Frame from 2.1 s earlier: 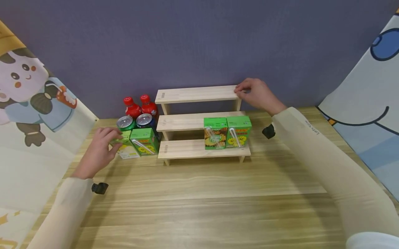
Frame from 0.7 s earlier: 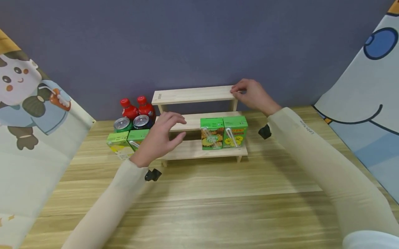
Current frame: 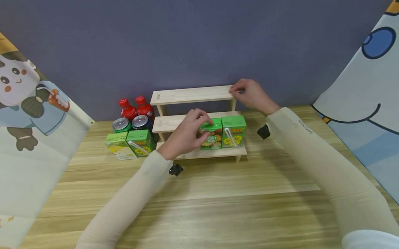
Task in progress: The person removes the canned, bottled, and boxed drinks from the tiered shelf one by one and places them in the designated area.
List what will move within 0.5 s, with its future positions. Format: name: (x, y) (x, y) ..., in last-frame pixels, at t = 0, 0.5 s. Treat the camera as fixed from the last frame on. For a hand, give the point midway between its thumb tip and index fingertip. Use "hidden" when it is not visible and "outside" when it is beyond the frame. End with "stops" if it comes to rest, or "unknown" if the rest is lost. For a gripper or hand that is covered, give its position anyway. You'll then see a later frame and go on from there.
green drink carton with orange-brown picture: (211, 133) (194, 137)
left hand: (213, 130) (194, 135)

